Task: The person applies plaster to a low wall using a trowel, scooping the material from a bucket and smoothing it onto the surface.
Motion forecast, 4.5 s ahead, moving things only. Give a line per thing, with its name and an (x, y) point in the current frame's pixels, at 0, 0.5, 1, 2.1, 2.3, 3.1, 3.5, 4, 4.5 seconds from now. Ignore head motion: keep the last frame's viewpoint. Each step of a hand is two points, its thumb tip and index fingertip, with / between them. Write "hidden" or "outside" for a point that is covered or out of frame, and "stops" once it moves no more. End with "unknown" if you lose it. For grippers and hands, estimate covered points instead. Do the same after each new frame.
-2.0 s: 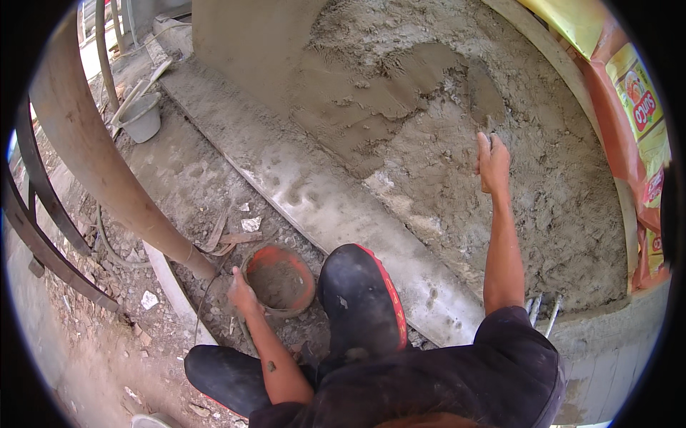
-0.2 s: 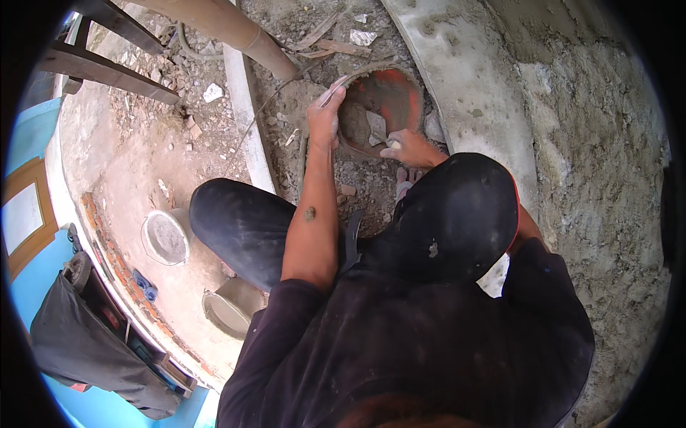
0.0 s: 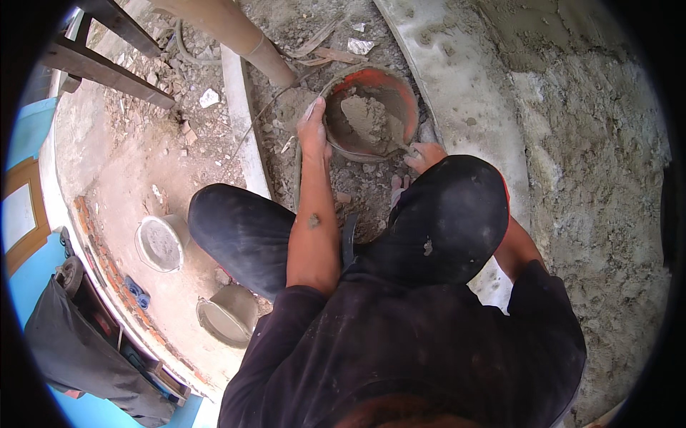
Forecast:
metal trowel with wooden handle: (375, 125) (376, 70) hidden hidden (618, 52) outside (602, 81) (377, 127) (423, 104)
orange plaster bucket: (370, 112) (369, 123) (361, 113) (368, 110) (367, 112) (365, 115) (371, 119) (377, 115) (385, 118)
left hand: (325, 97)/(330, 94) (321, 99)/(325, 97) (316, 96)/(322, 94) (319, 90)/(324, 90) (320, 93)/(326, 92) (319, 96)/(325, 96) (341, 100)/(338, 91) (340, 97)/(341, 91) (377, 105)/(372, 94)
right hand: (403, 160)/(412, 153) (452, 100)/(469, 90) unknown

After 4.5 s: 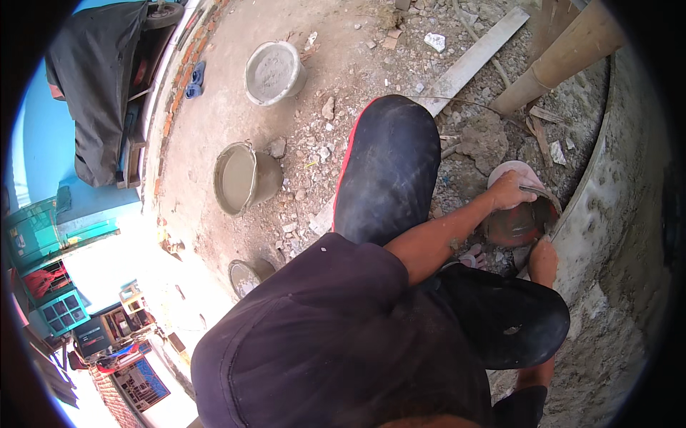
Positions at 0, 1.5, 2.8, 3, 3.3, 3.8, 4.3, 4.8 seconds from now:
metal trowel with wooden handle: (539, 227) (508, 220) (590, 197) (628, 171) hidden hidden hidden hidden
orange plaster bucket: (520, 208) (512, 207) (513, 191) (510, 188) (516, 197) (523, 191) stops
left hand: (526, 195)/(530, 185) (516, 188)/(516, 176) (501, 153)/(503, 152) (498, 150)/(500, 150) (504, 158)/(506, 157) (519, 154)/(517, 151) (515, 150)/(512, 149) (520, 153)/(511, 149)
right hand: (531, 244)/(535, 244) (508, 251)/(512, 250) (582, 246)/(591, 247) (632, 250)/(632, 245) unknown

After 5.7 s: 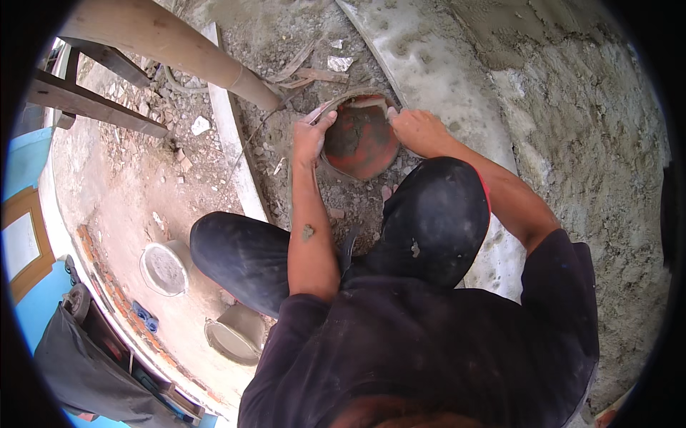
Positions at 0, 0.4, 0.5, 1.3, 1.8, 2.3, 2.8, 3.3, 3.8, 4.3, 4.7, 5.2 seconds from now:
metal trowel with wooden handle: (370, 104) (362, 138) (354, 151) (384, 144) (353, 163) (379, 126) outside hidden hidden hidden (412, 142) (357, 116)
orange plaster bucket: (359, 136) (364, 133) (354, 138) (367, 149) (353, 145) (346, 144) (349, 130) (351, 126) (346, 129) (352, 127) (357, 134) (352, 142)
left hand: (334, 112)/(329, 104) (334, 113)/(329, 104) (328, 116)/(324, 107) (359, 131)/(353, 115) (318, 124)/(320, 116) (310, 114)/(316, 111) (301, 110)/(307, 109) (311, 101)/(317, 101) (304, 106)/(309, 106) (311, 103)/(315, 103) (325, 114)/(324, 105) (325, 124)/(322, 114)
right hand: (396, 132)/(396, 128) (393, 155)/(395, 153) (393, 153)/(393, 151) (400, 163)/(407, 154) (370, 191)/(374, 182) (417, 153)/(424, 141) (537, 40)/(520, 45) (599, 61)/(590, 63) outside (621, 72)/(616, 80) (439, 179)/(437, 169) (389, 146)/(386, 139)

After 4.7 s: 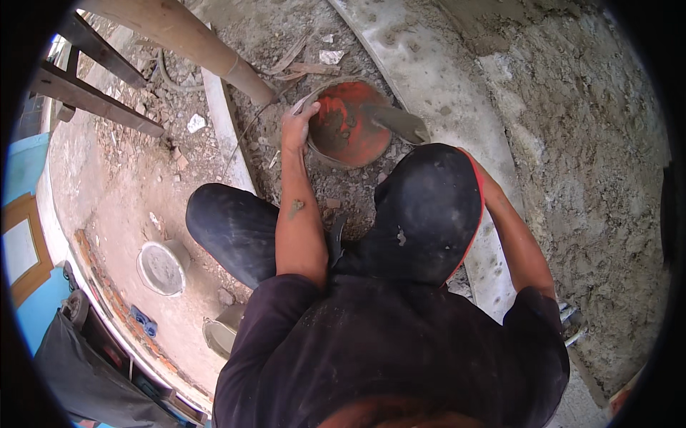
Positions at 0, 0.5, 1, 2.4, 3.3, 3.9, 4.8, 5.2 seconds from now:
metal trowel with wooden handle: (403, 124) (348, 105) (359, 111) (312, 72) outside hidden outside hidden
orange plaster bucket: (349, 123) (345, 130) (353, 128) (321, 38) (312, 71) (337, 71) (323, 78) (347, 75)
left hand: (317, 104)/(315, 97) (317, 114)/(314, 105) (324, 114)/(318, 104) (263, 59)/(247, 27) (270, 87)/(263, 75) (298, 83)/(290, 72) (286, 98)/(280, 85) (306, 87)/(299, 73)
right hand: (432, 158)/(430, 149) (380, 132)/(378, 126) (382, 130)/(383, 128) (346, 102)/(348, 85) outside outside outside outside

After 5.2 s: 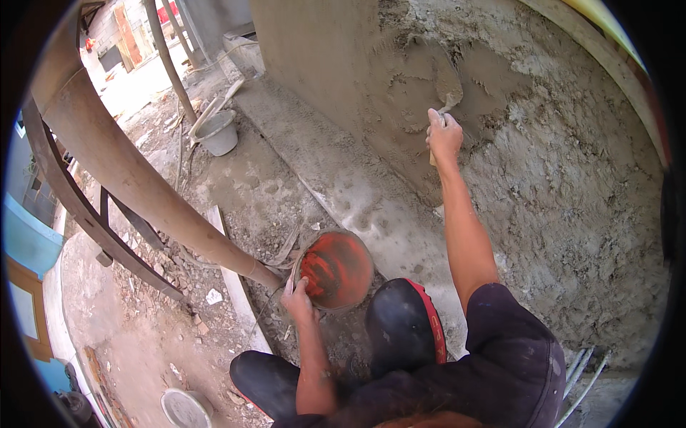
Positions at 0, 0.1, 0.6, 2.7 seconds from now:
metal trowel with wooden handle: (448, 86) (464, 96) hidden (321, 341)
orange plaster bucket: (334, 271) (332, 269) (277, 326) (170, 396)
left hand: (306, 280)/(298, 267) (302, 279)/(293, 266) (276, 323)/(266, 298) outside
right hand: (432, 111)/(434, 123) (447, 122)/(445, 135) (406, 259)/(413, 259) (360, 363)/(379, 361)

